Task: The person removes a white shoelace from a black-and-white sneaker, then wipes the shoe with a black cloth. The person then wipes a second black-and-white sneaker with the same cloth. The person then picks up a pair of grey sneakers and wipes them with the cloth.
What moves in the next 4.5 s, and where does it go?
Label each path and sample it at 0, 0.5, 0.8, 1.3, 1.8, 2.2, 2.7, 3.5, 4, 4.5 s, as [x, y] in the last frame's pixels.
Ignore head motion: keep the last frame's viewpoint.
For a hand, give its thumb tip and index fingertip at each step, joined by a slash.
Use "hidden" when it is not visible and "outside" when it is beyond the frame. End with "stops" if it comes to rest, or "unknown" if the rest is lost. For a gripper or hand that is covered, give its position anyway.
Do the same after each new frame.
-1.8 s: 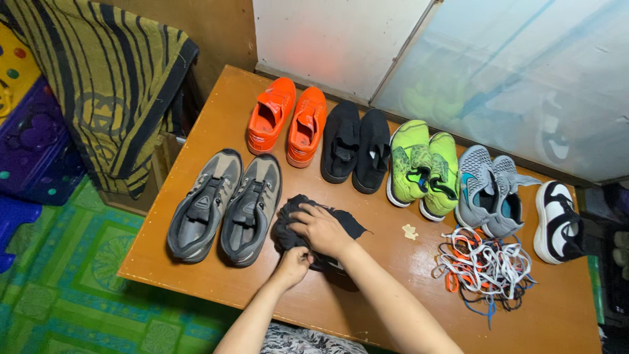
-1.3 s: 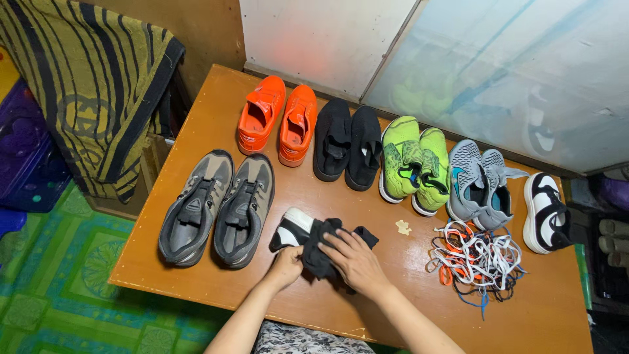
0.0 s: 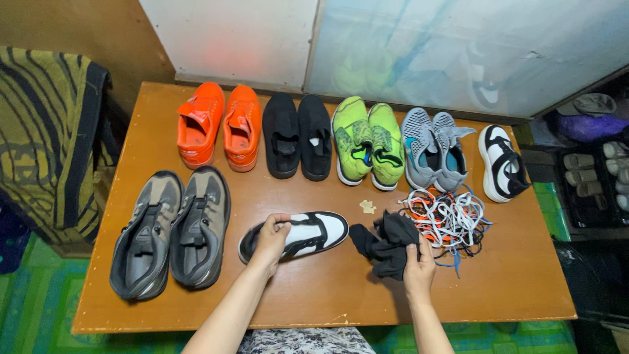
black cloth: [386, 244] [342, 232] [347, 233] [355, 229] [359, 246] [325, 227] [311, 204] [319, 194] [304, 247] [318, 199]
left hand: [290, 224]/[289, 218] [301, 244]/[301, 225] [298, 246]/[303, 228] [278, 256]/[270, 235] [277, 258]/[275, 251] [278, 253]/[281, 245] [277, 257]/[278, 244] [280, 260]/[276, 251] [275, 256]/[279, 243] [280, 259]/[279, 251]
right hand: [410, 244]/[416, 232] [318, 235]/[317, 212] [333, 215]/[333, 200] [360, 209]/[364, 201] [371, 227]/[368, 221] [323, 239]/[319, 218] [307, 200]/[311, 186] [319, 183]/[325, 174] [295, 270]/[288, 257] [324, 191]/[326, 181]

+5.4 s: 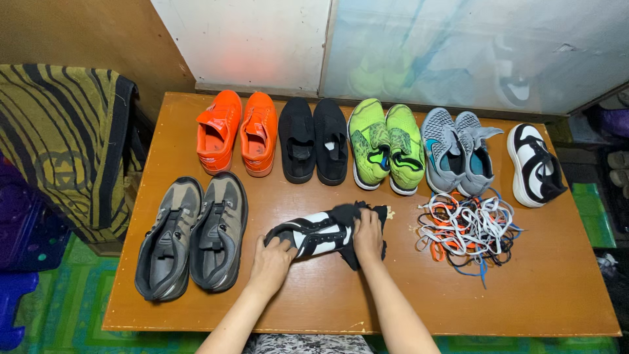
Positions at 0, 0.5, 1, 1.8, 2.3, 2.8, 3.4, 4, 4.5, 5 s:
black-and-white sneaker: [313, 235] [316, 233] [318, 232] [310, 233] [318, 232] [308, 219] [304, 233] [318, 227] [305, 222] [308, 220]
black cloth: [356, 228] [376, 236] [370, 238] [371, 231] [374, 249] [390, 251] [337, 255] [417, 242] [379, 252] [370, 246]
left hand: [284, 257]/[291, 255] [284, 256]/[291, 253] [279, 260]/[288, 252] [281, 255]/[291, 241] [283, 256]/[290, 249] [309, 265]/[301, 249] [295, 292]/[301, 280] [345, 275]/[331, 270] [352, 233]/[345, 235] [353, 231]/[348, 233]
right hand: [357, 220]/[361, 212] [389, 224]/[398, 218] [384, 237]/[391, 232] [353, 237]/[344, 226] [384, 257]/[380, 243] [411, 243]/[410, 231] [332, 267]/[325, 252] [449, 243]/[446, 224] [398, 251]/[399, 241] [366, 226]/[368, 218]

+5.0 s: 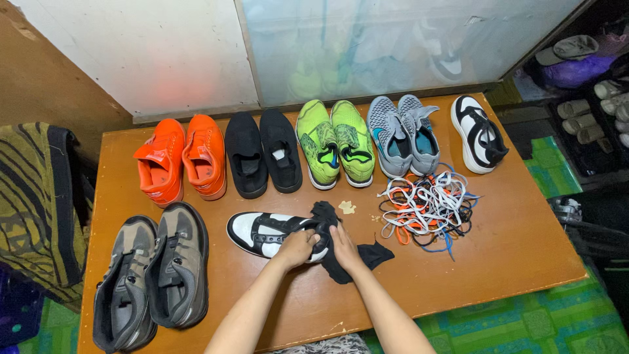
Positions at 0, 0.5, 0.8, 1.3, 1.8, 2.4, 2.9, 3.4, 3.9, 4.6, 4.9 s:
black-and-white sneaker: [272, 235] [272, 234] [271, 235] [271, 236] [272, 238] [276, 244] [274, 245] [272, 252] [275, 245] [278, 243] [282, 245]
black cloth: [342, 246] [343, 251] [338, 248] [339, 257] [340, 256] [347, 243] [347, 265] [346, 245] [311, 224] [319, 250] [313, 215]
left hand: [318, 236]/[315, 239] [313, 238]/[318, 233] [318, 235]/[315, 239] [318, 236]/[315, 238] [318, 236]/[316, 237] [313, 270]/[303, 271] [288, 256]/[290, 252] [270, 255]/[266, 254] [283, 254]/[250, 242] [285, 258]/[254, 238] [294, 255]/[254, 240]
right hand: [333, 227]/[336, 218] [324, 255]/[330, 236] [335, 224]/[334, 220] [332, 243]/[337, 231] [336, 248]/[340, 240] [343, 237]/[345, 226] [338, 245]/[340, 241] [336, 249]/[340, 226] [301, 212]/[288, 200] [328, 241]/[315, 246] [312, 211]/[297, 201]

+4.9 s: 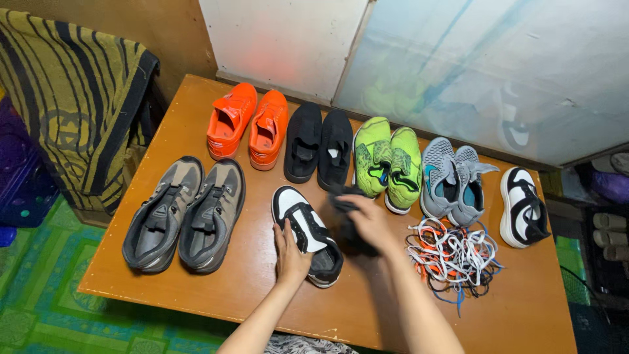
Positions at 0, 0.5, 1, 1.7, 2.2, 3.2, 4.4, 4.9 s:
black-and-white sneaker: [307, 234] [298, 231] [307, 233] [318, 224] [491, 233] [506, 196] stops
black cloth: [351, 218] [335, 228] [366, 263] [375, 266] [375, 266] [375, 266] [364, 270] [305, 254]
tangled pile of shoelaces: [451, 257] [451, 257] [451, 257] [451, 257] [451, 257] [451, 257] [403, 232] [364, 230]
left hand: [314, 247]/[284, 219] [306, 252]/[285, 218] [311, 248]/[314, 218] [339, 244]/[345, 230] [355, 251]/[361, 222] [358, 249]/[351, 224] [352, 265]/[347, 230] [278, 236]/[284, 221]
right hand: [353, 214]/[342, 199] [327, 250]/[321, 248] [365, 276]/[371, 251] [333, 277]/[346, 272] [476, 287]/[494, 281] [495, 227]/[513, 227] [387, 242]/[401, 236] [377, 241]/[379, 237]

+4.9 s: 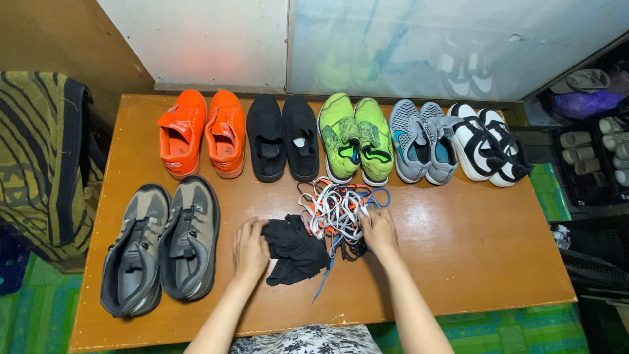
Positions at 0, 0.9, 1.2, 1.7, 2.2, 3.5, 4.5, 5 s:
black cloth: [294, 250] [292, 254] [287, 252] [302, 235] [295, 246] [305, 235] [281, 241] [297, 245]
white shoelace: hidden [281, 199] [241, 218] [243, 226] [279, 211] [283, 243] [256, 210] [203, 188]
left hand: [262, 239]/[264, 223] [257, 202]/[263, 201] [223, 205]/[236, 204] [243, 221]/[249, 205] [272, 226]/[276, 224] [246, 276]/[256, 258] [226, 178]/[223, 171] [214, 183]/[176, 180]
right hand: [362, 217]/[364, 212] [402, 211]/[414, 202] [304, 260]/[313, 229] [342, 223]/[336, 217] [335, 220]/[318, 218] [338, 206]/[333, 201] [288, 243]/[282, 246] [326, 241]/[317, 235]

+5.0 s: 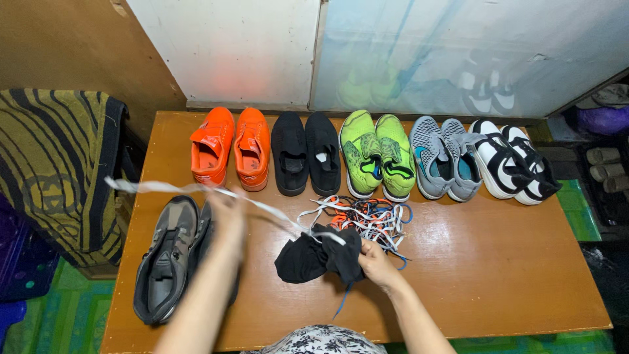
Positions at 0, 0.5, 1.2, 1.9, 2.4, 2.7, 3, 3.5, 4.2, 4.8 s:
black cloth: [319, 256] [325, 257] [320, 253] [318, 256] [318, 257] [317, 256] [320, 260] [315, 254] [343, 258] [327, 255]
white shoelace: [231, 197] [270, 239] [262, 199] [257, 199] [257, 199] [257, 199] [257, 199] [257, 194] [501, 252] [564, 220]
white shoelace: hidden hidden [316, 249] [321, 247] [263, 208] [186, 142] [308, 238] [284, 226] [505, 254] [568, 218]
left hand: [242, 192]/[206, 189] [339, 242]/[339, 237] [284, 208]/[296, 218] [308, 227]/[309, 221] [175, 146]/[175, 152] [228, 165]/[235, 164] [292, 206]/[286, 188] [262, 208]/[260, 206] [363, 246]/[364, 224] [346, 252]/[345, 241]
right hand: [348, 253]/[339, 247] [340, 258]/[333, 248] [345, 248]/[339, 244] [335, 257]/[327, 253] [347, 269]/[339, 266] [358, 264]/[358, 259] [356, 245]/[356, 236] [348, 264]/[350, 255] [467, 241]/[471, 237] [557, 216]/[563, 216]

